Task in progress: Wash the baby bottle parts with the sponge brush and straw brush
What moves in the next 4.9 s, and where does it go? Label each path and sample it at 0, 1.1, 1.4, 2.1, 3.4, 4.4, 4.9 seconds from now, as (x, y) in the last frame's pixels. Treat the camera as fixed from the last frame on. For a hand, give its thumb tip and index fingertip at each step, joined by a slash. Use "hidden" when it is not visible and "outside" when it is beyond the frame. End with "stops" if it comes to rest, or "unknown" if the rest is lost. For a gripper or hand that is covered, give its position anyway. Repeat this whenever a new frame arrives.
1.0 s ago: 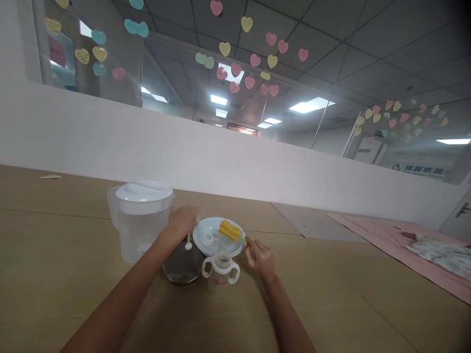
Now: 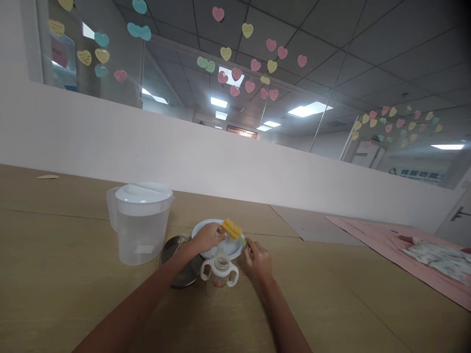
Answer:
clear dome bottle cap: (222, 235) (227, 230) (227, 233) (234, 229) (229, 226) (199, 213) (186, 254)
left hand: (226, 236)/(223, 235) (226, 236)/(241, 217) (230, 218)/(236, 220) (234, 238)/(239, 222) (225, 238)/(235, 218) (200, 222)/(202, 210) (192, 257)/(190, 251)

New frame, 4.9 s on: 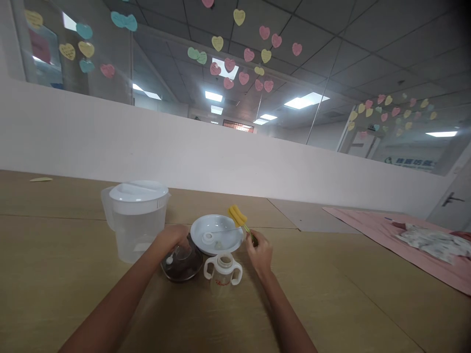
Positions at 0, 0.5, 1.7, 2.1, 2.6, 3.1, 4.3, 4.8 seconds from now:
yellow sponge brush with green handle: (244, 225) (243, 226) (243, 232) (248, 229) (242, 224) (234, 231) stops
clear silicone nipple: (219, 245) hidden (222, 213) (224, 210) (212, 215) (215, 215) (186, 256) (184, 260)
right hand: (250, 236)/(247, 233) (252, 240)/(246, 234) (248, 244)/(243, 239) (252, 242)/(249, 234) (250, 241)/(245, 231) (250, 245)/(242, 233) stops

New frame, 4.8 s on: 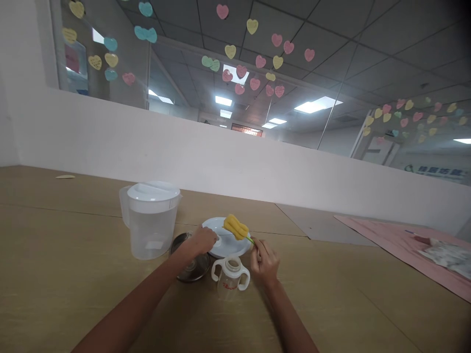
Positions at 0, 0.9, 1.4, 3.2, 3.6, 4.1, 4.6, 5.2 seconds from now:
yellow sponge brush with green handle: (245, 235) (246, 232) (241, 234) (251, 223) (262, 218) (242, 230) (234, 236) (251, 224)
baby bottle with white handles: (230, 277) (230, 277) (230, 277) hidden (234, 240) (207, 218) (213, 228) (203, 212)
white screw collar ring: (216, 238) (221, 229) (225, 219) hidden (190, 263) stops
left hand: (213, 240)/(213, 245) (222, 232)/(220, 234) (227, 215)/(225, 222) unknown
right hand: (257, 248)/(251, 239) (256, 246)/(251, 239) (256, 251)/(249, 239) (264, 245)/(258, 230) (267, 241)/(266, 231) (255, 242)/(252, 242) (247, 245)/(250, 242) (264, 238)/(266, 242)

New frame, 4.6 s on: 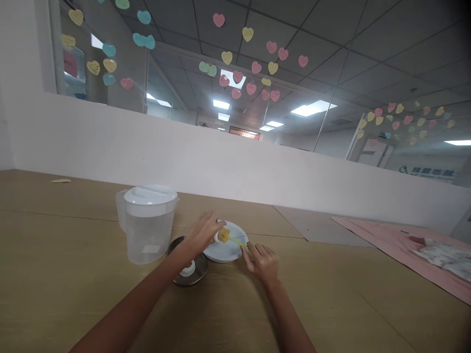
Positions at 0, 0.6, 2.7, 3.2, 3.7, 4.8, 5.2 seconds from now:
yellow sponge brush with green handle: (232, 239) (248, 227) hidden (252, 257) stops
baby bottle with white handles: (210, 231) (201, 216) (220, 278) stops
bottle straw with disc and weight ball: hidden hidden (174, 255) (177, 249) (221, 220) (220, 220) (223, 224)
thin wire straw brush: (221, 239) (221, 239) (231, 221) (246, 208) (263, 208) (254, 212) (241, 213)
left hand: (214, 233)/(222, 227) (208, 218)/(216, 218) (191, 241)/(191, 244) (190, 238)/(190, 243) (222, 218)/(223, 217) (226, 218)/(228, 218) (228, 227)/(229, 227)
right hand: (245, 248)/(247, 246) (261, 241)/(264, 245) (236, 206)/(229, 217) (248, 197)/(243, 211) (281, 194)/(262, 209) (260, 204)/(252, 216) (242, 205)/(235, 216)

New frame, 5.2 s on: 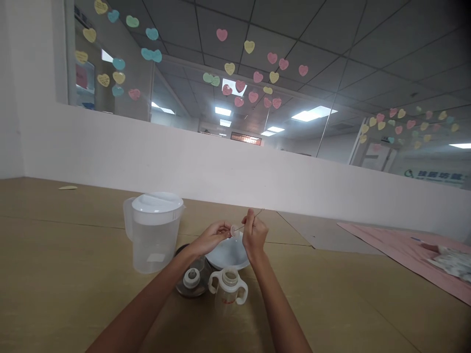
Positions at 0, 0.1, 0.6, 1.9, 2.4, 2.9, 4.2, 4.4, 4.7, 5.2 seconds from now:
bottle straw with disc and weight ball: (232, 232) (232, 234) (234, 228) (237, 232) (230, 225) (225, 224) (226, 253) (240, 243) (243, 236) (227, 251)
white screw collar ring: (191, 278) (191, 278) (191, 278) (191, 278) (191, 278) (191, 278) (190, 279) (191, 279) (201, 250) (205, 242)
thin wire straw brush: (249, 221) (249, 220) (243, 221) (265, 224) (277, 225) (236, 245) (218, 254) stops
left hand: (235, 234)/(235, 234) (236, 236)/(237, 238) (236, 228)/(236, 237) (236, 232)/(235, 241) (228, 225)/(230, 228) (228, 230)/(227, 227) (196, 276)/(195, 271) (191, 272)/(194, 268) (200, 242)/(195, 251) (205, 232)/(197, 244)
right hand: (249, 212)/(241, 223) (254, 208)/(245, 218) (250, 209)/(241, 223) (275, 214)/(264, 220) (286, 219)/(276, 222) (251, 232)/(251, 228) (232, 257)/(229, 259) (237, 233)/(235, 237) (236, 224)/(237, 229) (224, 256)/(228, 259)

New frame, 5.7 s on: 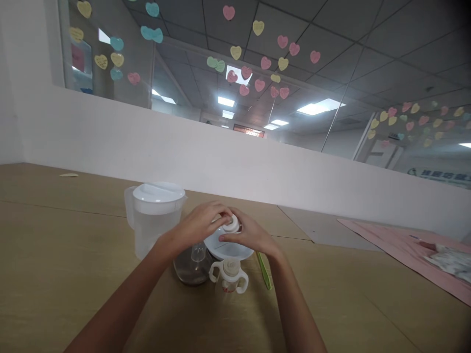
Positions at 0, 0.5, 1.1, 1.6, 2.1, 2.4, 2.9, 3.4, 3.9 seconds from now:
white screw collar ring: (230, 224) (235, 217) (253, 215) (252, 242) (240, 261) (235, 261) (232, 266) (234, 264) (233, 261)
left hand: (228, 217)/(231, 220) (230, 206)/(233, 210) (232, 229)/(234, 219) (234, 275)/(240, 260) (231, 273)/(239, 251) (228, 280)/(237, 256) (223, 287)/(230, 271) (233, 283)/(230, 249) (232, 280)/(225, 250)
right hand: (223, 238)/(222, 215) (223, 218)/(223, 200) (241, 211)/(245, 219) (243, 233)/(256, 243) (242, 262)/(239, 253) (241, 261)/(237, 258) (241, 256)/(229, 261) (244, 260)/(231, 241) (236, 255)/(234, 241)

